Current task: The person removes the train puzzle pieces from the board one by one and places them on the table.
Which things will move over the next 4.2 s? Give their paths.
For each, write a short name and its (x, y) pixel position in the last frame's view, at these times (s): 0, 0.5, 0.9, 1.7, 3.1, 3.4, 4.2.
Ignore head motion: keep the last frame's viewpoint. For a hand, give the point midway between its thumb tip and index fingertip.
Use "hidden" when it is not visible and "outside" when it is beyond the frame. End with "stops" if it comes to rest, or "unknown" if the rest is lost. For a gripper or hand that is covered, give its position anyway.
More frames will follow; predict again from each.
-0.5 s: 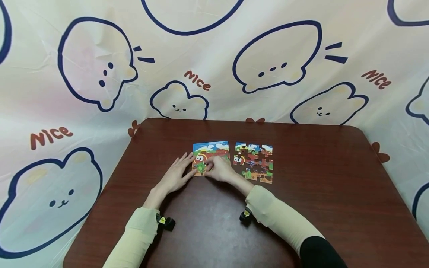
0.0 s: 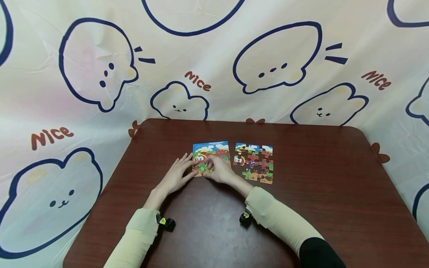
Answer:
green and orange corner puzzle piece: (202, 170) (202, 169) (201, 169) (201, 169) (212, 172) (227, 171) (237, 174)
right hand: (199, 169) (199, 171) (199, 169) (199, 168) (210, 170) (225, 170) (235, 175)

